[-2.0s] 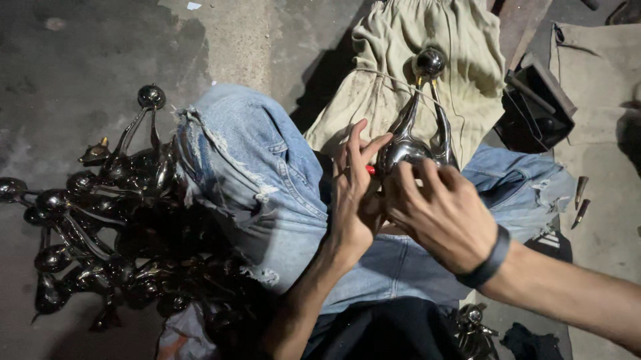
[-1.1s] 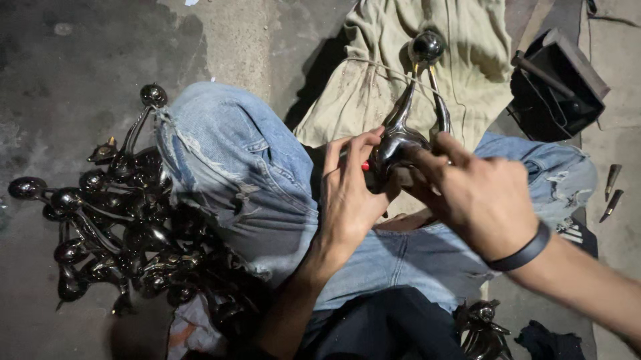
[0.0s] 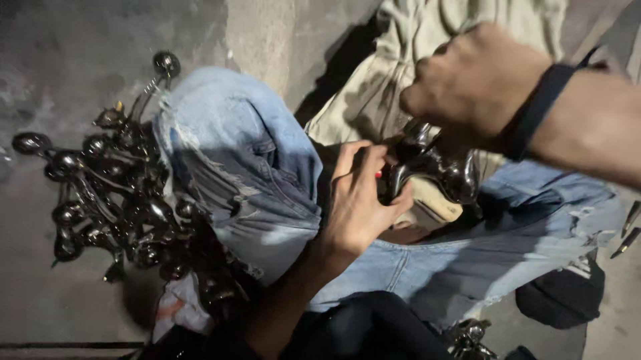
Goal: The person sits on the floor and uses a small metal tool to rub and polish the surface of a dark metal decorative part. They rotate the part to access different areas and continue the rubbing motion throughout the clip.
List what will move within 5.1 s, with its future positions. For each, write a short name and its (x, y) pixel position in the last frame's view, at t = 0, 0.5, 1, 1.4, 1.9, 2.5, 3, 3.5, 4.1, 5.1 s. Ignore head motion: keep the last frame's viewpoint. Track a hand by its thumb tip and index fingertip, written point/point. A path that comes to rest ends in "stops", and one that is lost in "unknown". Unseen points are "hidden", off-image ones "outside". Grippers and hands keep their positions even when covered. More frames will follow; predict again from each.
dark metal deer figurine on a ball: (433, 160) (416, 159) (426, 164) (434, 159) (432, 160) (457, 157) (454, 155) (458, 152) (454, 162) (445, 161)
two-pronged metal divider: hidden hidden hidden hidden (422, 136) (541, 186) (530, 195) (527, 189) (478, 151) (476, 154)
small red marker: (379, 175) (375, 173) (371, 172) (369, 177) (371, 169) (384, 153) (395, 138) (400, 137) hidden hidden
left hand: (411, 183)/(388, 151) (415, 182)/(385, 140) (416, 192)/(376, 144) (412, 208)/(381, 153) (410, 190)/(372, 143) (444, 192)/(444, 156) (474, 188)/(472, 139) (480, 187)/(472, 133) (426, 165)/(426, 138) (416, 163)/(410, 140)
right hand: (448, 135)/(444, 99) (439, 143)/(454, 123) (421, 164)/(445, 151) (415, 147)/(430, 142) (428, 130)/(445, 105) (519, 193)/(540, 149) (522, 208)/(519, 171) (518, 208)/(510, 170) (501, 176)/(469, 138) (493, 170)/(500, 139)

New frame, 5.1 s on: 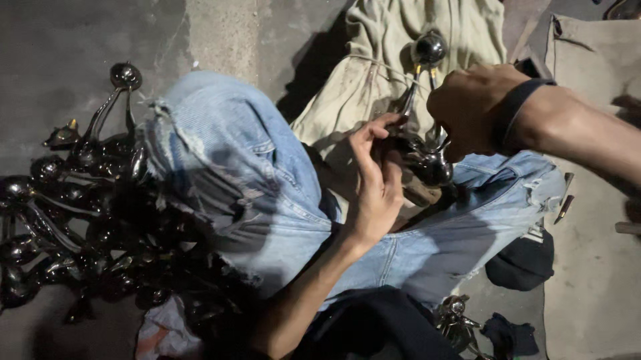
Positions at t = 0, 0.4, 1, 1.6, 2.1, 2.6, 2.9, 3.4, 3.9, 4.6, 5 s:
dark metal deer figurine on a ball: (419, 150) (408, 145) (419, 149) (428, 149) (426, 147) (410, 159) (397, 147) (425, 151) (425, 150) (425, 152) (429, 146)
two-pronged metal divider: (441, 143) hidden hidden (476, 180) (472, 168) (522, 192) (552, 206) (599, 229) hidden hidden hidden
slim brown-handled scribing tool: hidden hidden hidden hidden hidden hidden hidden hidden hidden (517, 213) (530, 158)
left hand: (392, 155)/(386, 133) (383, 160)/(380, 138) (395, 153)/(390, 130) (396, 154)/(392, 139) (397, 155)/(392, 143) (380, 167)/(373, 152) (378, 167)/(371, 151) (400, 157)/(390, 144) (394, 159)/(389, 140) (395, 157)/(389, 136) (401, 154)/(392, 137)
right hand: (457, 155)/(459, 128) (430, 176)/(440, 172) (476, 171)/(488, 172) (464, 187)/(463, 155) (492, 167)/(453, 150) (427, 127)/(413, 127) (434, 157)/(444, 146) (586, 205)/(599, 213) (478, 215)/(478, 202) (505, 210)/(523, 205) (518, 159)/(524, 155)

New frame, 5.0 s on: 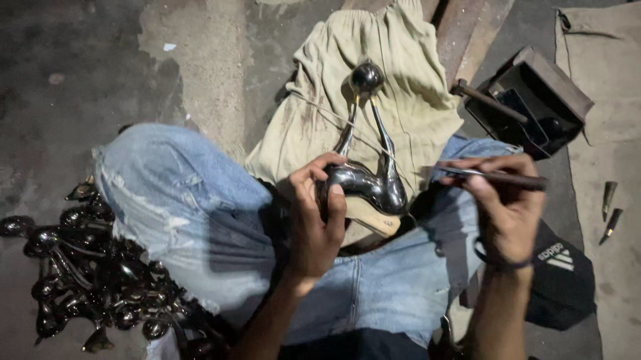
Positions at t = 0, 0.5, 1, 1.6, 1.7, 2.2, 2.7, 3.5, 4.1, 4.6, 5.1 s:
dark metal deer figurine on a ball: (365, 176) (359, 175) (362, 177) (358, 178) (358, 178) (356, 182) (346, 184) (283, 183) (301, 181) (316, 182) (338, 197)
slim brown-handled scribing tool: (491, 177) (450, 160) (444, 164) (446, 167) (445, 167) (438, 169) (456, 173) (378, 183) (388, 198) (389, 194) (435, 186)
left hand: (337, 187)/(325, 171) (337, 188)/(328, 170) (337, 188)/(331, 172) (340, 187)/(329, 172) (340, 187)/(330, 171) (342, 188)/(329, 167) (340, 190)/(324, 173) (332, 207)/(305, 174) (333, 207)/(310, 173) (333, 208)/(311, 171) (332, 173)/(321, 151)
right hand: (477, 180)/(485, 174) (438, 169)/(473, 135) (420, 176)/(455, 139) (422, 173)/(461, 158) (422, 173)/(460, 155) (419, 170)/(463, 161) (430, 174)/(464, 167) (354, 173)/(367, 167) (350, 186)/(352, 181) (349, 186)/(352, 181) (421, 198)/(395, 188)

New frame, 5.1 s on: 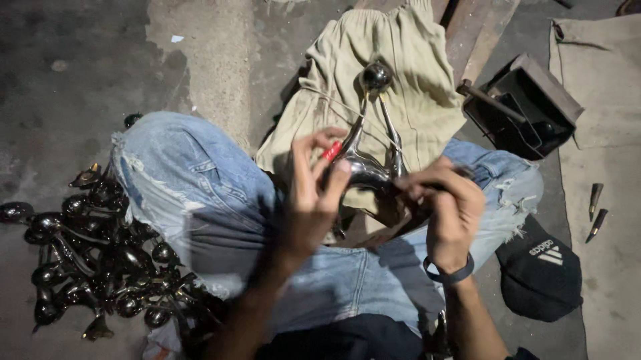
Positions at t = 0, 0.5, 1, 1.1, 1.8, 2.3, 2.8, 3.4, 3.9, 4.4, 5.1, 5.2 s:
dark metal deer figurine on a ball: (368, 170) (401, 194) outside outside outside outside stops
two-pronged metal divider: hidden hidden hidden hidden hidden hidden hidden (466, 276) (497, 320) (490, 342) outside outside
slim brown-handled scribing tool: (441, 177) hidden hidden hidden hidden (488, 295) (474, 266) hidden hidden hidden hidden hidden
small red marker: (332, 152) hidden hidden hidden hidden hidden hidden (134, 219) hidden hidden hidden hidden
left hand: (343, 162)/(332, 141) (343, 124)/(356, 101) (328, 137)/(348, 121) (273, 146)/(290, 137) (230, 209)/(240, 205) (244, 221)/(242, 210) (242, 238)/(239, 224) (151, 209)/(132, 186) (156, 211)/(154, 201) (176, 215)/(172, 207) (275, 206)/(275, 201) (281, 204)/(282, 198)
right hand: (427, 188)/(402, 178) (356, 206)/(361, 161) (516, 345)/(486, 291) outside/(529, 311) outside (474, 283)/(485, 272) (443, 267)/(461, 252) (454, 269)/(462, 267) (474, 314)/(469, 299) (450, 356)/(472, 325) outside/(616, 330) (586, 327)/(591, 299)

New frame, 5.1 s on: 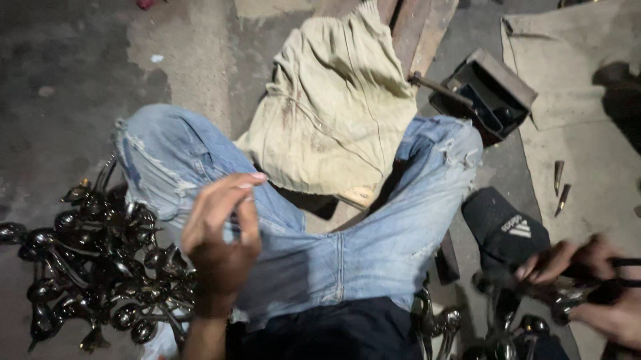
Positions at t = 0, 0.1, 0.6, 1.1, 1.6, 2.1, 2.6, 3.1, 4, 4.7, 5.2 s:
dark metal deer figurine on a ball: (541, 292) (540, 264) (264, 144) (249, 147) (272, 171) (269, 162) (259, 151) (260, 145) (262, 151) (263, 146) (261, 140)
two-pronged metal divider: (606, 275) (599, 248) (286, 239) (361, 201) (417, 173) (397, 178) (398, 174) (369, 150) hidden (339, 131) (342, 136)
small red marker: hidden hidden (208, 198) (237, 194) (271, 202) (284, 182) hidden hidden hidden hidden hidden
left hand: (246, 192)/(242, 184) (251, 189)/(248, 181) (198, 199)/(189, 189) (260, 190)/(236, 171) (299, 202)/(282, 179) (307, 199)/(283, 183) (319, 182)/(279, 147) (315, 183)/(282, 144) (330, 191)/(287, 148) (329, 187)/(326, 159) (328, 187)/(324, 166)
right hand: (557, 317)/(562, 279) (535, 279)/(534, 252) (287, 230)/(275, 213) (309, 154)/(300, 133) (411, 173)/(399, 174) (386, 185)/(392, 170) (383, 178)/(392, 155) (355, 162)/(353, 137) (350, 141)/(368, 143) (337, 119)/(359, 105) (334, 147)/(323, 134)

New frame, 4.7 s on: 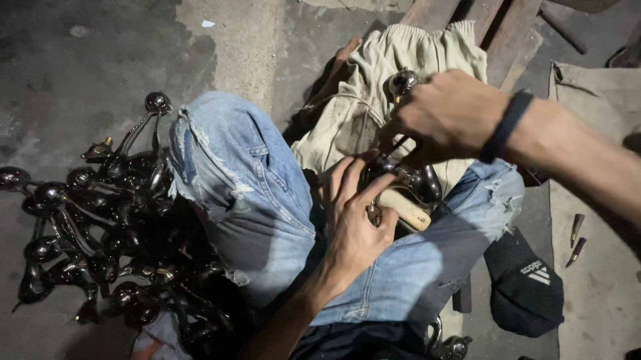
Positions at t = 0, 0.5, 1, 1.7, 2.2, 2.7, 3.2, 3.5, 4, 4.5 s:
two-pronged metal divider: (403, 150) (417, 159) (418, 158) (393, 142) (417, 139) (394, 140) hidden hidden hidden hidden
left hand: (388, 209)/(392, 179) (388, 209)/(387, 185) (388, 210)/(387, 185) (384, 200)/(366, 169) (383, 203)/(364, 158) (389, 203)/(359, 166) (398, 225)/(373, 163) (394, 234)/(370, 157) (386, 226)/(356, 144) (381, 228)/(362, 148)
right hand: (406, 138)/(431, 127) (409, 170)/(394, 152) (416, 159)/(416, 148) (406, 157)/(398, 130) (424, 159)/(417, 133) (400, 153)/(416, 131) (376, 180)/(384, 178) (388, 215)/(371, 186) (398, 190)/(410, 165) (403, 203)/(407, 178)

